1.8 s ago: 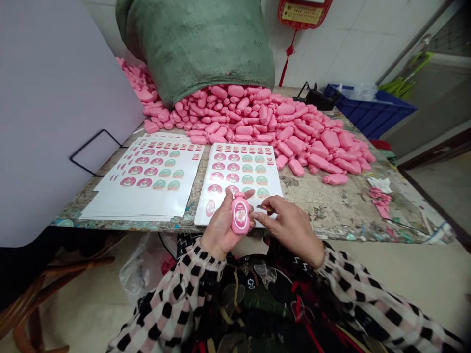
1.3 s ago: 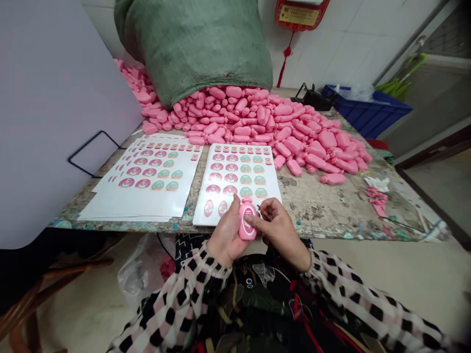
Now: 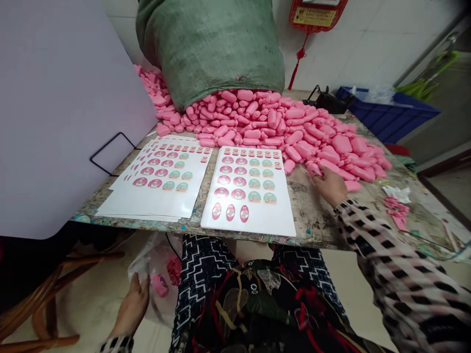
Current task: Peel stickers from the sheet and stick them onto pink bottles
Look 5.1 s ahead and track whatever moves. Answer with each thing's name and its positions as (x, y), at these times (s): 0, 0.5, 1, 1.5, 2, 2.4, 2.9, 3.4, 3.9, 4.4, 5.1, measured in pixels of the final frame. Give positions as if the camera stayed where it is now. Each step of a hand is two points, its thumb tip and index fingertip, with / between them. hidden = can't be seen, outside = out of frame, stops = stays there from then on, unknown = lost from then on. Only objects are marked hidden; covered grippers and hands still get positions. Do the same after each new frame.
pink plastic bottle: (314, 170) (231, 242) (229, 215) (229, 217) (229, 216) (229, 216) (230, 215) (233, 213) (233, 213) (211, 208) (251, 216)
left hand: (152, 271)/(150, 275) (233, 223)/(238, 216) (237, 221)/(236, 214) (239, 222)/(237, 211) (234, 222)/(235, 208) (235, 222)/(235, 209) (235, 222)/(235, 208) (239, 224)/(243, 204) (240, 226)/(243, 201) (221, 200)/(224, 197) (245, 192)/(261, 199)
right hand: (312, 175)/(315, 171) (241, 242)/(238, 238) (255, 206)/(255, 208) (255, 211)/(255, 212) (253, 214)/(253, 215) (256, 209)/(256, 210) (255, 213)/(255, 215) (250, 212)/(256, 215) (251, 213)/(256, 220) (257, 210)/(262, 215) (261, 216)/(267, 218)

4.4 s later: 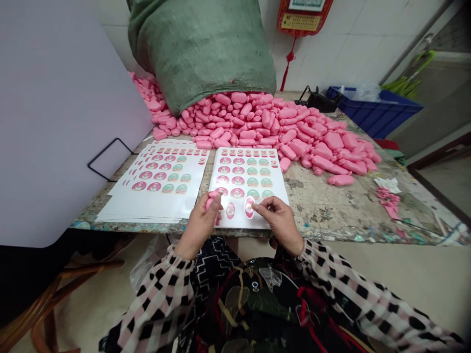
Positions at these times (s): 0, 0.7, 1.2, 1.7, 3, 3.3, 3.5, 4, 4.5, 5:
pink plastic bottle: (213, 205) (250, 211) (251, 212) (250, 211) hidden hidden hidden hidden hidden hidden
pink plastic bottle: (284, 164) (284, 164) (284, 164) (284, 164) (285, 160) (286, 164) (294, 167) (229, 266) (217, 213) (218, 213)
left hand: (221, 197)/(224, 195) (244, 189)/(259, 195) (246, 191)/(260, 196) (243, 189)/(259, 193) (155, 267)/(163, 263) unknown
right hand: (257, 206)/(261, 210) (261, 210)/(267, 212) (259, 212)/(263, 215) (256, 220)/(266, 206) (281, 161)/(292, 160) (283, 165)/(293, 160) (289, 166)/(296, 158) (241, 225)/(233, 217) (241, 202)/(243, 204) (240, 208)/(241, 210)

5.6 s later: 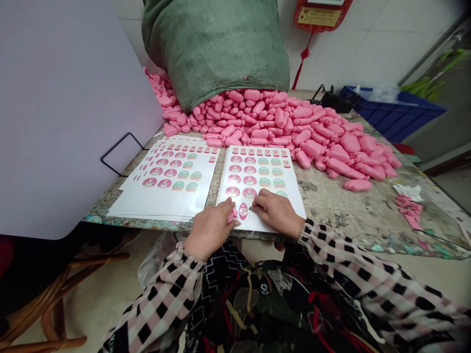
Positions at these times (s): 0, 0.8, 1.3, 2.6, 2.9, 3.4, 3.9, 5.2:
pink plastic bottle: (232, 214) (233, 213) (232, 214) (254, 215) (254, 216) (253, 219) (262, 226) hidden
pink oval sticker: (243, 211) (243, 211) (242, 210) (257, 215) (256, 217) (253, 220) (262, 227) hidden
left hand: (236, 222)/(236, 204) (238, 222)/(240, 202) (238, 223)/(242, 201) (247, 191)/(265, 198) (246, 191)/(265, 198) (245, 193)/(265, 198) (251, 199)/(267, 208) (171, 269)/(170, 263)
right hand: (253, 208)/(255, 208) (250, 208)/(254, 210) (250, 208)/(253, 213) (267, 214)/(271, 217) (264, 216)/(269, 218) (265, 217)/(270, 217) (258, 211)/(266, 203) (307, 161)/(311, 160)

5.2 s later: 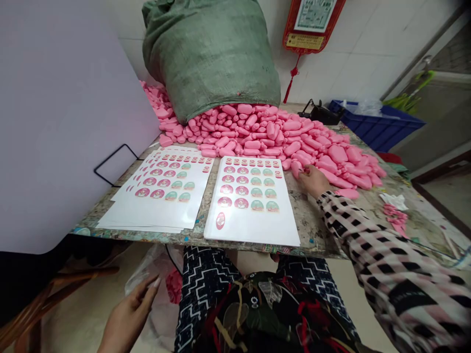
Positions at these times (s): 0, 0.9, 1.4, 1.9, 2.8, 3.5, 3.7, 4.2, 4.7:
pink plastic bottle: (297, 170) (199, 225) (202, 217) (203, 216) (208, 221) (206, 222) (205, 222) (181, 223) (222, 227)
left hand: (161, 283)/(161, 277) (212, 228)/(207, 221) (215, 218)/(210, 214) (216, 218)/(211, 213) (219, 231)/(223, 210) (218, 235)/(221, 209) (218, 235)/(223, 209) (191, 211)/(198, 204) (216, 205)/(236, 206)
right hand: (298, 171)/(302, 170) (233, 216)/(234, 216) (231, 215)/(233, 216) (232, 218)/(232, 220) (232, 220)/(233, 222) (227, 217)/(231, 219) (225, 217)/(230, 221) (232, 212)/(237, 214) (238, 220)/(244, 224)

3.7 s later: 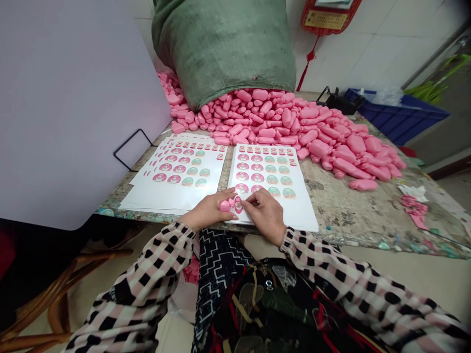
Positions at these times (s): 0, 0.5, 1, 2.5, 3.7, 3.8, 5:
pink plastic bottle: (226, 205) (206, 203) (246, 207) (264, 217) hidden hidden hidden
pink plastic bottle: hidden hidden hidden hidden (340, 157) (340, 155) (247, 222)
pink oval sticker: (238, 204) (244, 198) (252, 206) (264, 218) hidden hidden hidden
left hand: (237, 219)/(239, 195) (214, 193)/(218, 188) (238, 188)/(257, 191) (266, 229)/(271, 208) (186, 263)/(176, 263) (179, 259)/(173, 255) (251, 223)/(250, 217)
right hand: (244, 202)/(249, 206) (253, 196)/(257, 199) (262, 202)/(267, 206) (264, 208)/(267, 193) (341, 164)/(346, 168) (340, 162)/(343, 166) (316, 196)/(313, 196)

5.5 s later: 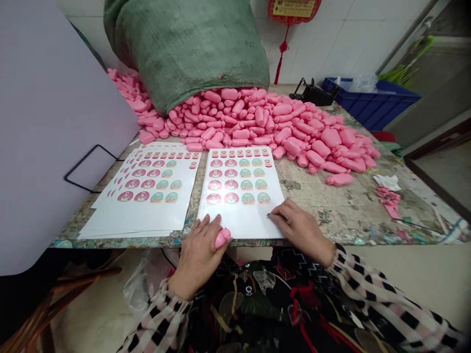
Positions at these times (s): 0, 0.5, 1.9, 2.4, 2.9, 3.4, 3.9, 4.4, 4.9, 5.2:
pink plastic bottle: (222, 237) (224, 239) (130, 247) (144, 225) (160, 201) (264, 174) (265, 175) (266, 176) (265, 176) (259, 169)
white sticker sheet: (241, 190) (241, 190) (151, 200) (150, 195) (150, 190) stops
pink oval sticker: hidden hidden (272, 178) (272, 178) (272, 178) (272, 178) (272, 178) (271, 178) (272, 177) (281, 169)
left hand: (227, 240)/(223, 219) (227, 240)/(225, 223) (150, 235)/(144, 224) unknown
right hand: (275, 214)/(274, 216) (260, 223)/(258, 226) (279, 188)/(278, 189) (282, 172)/(281, 173) (282, 167)/(279, 168) (280, 171)/(278, 173) (281, 172)/(279, 174) (276, 174)/(279, 176) (278, 172)/(281, 177) (291, 167)/(291, 171)

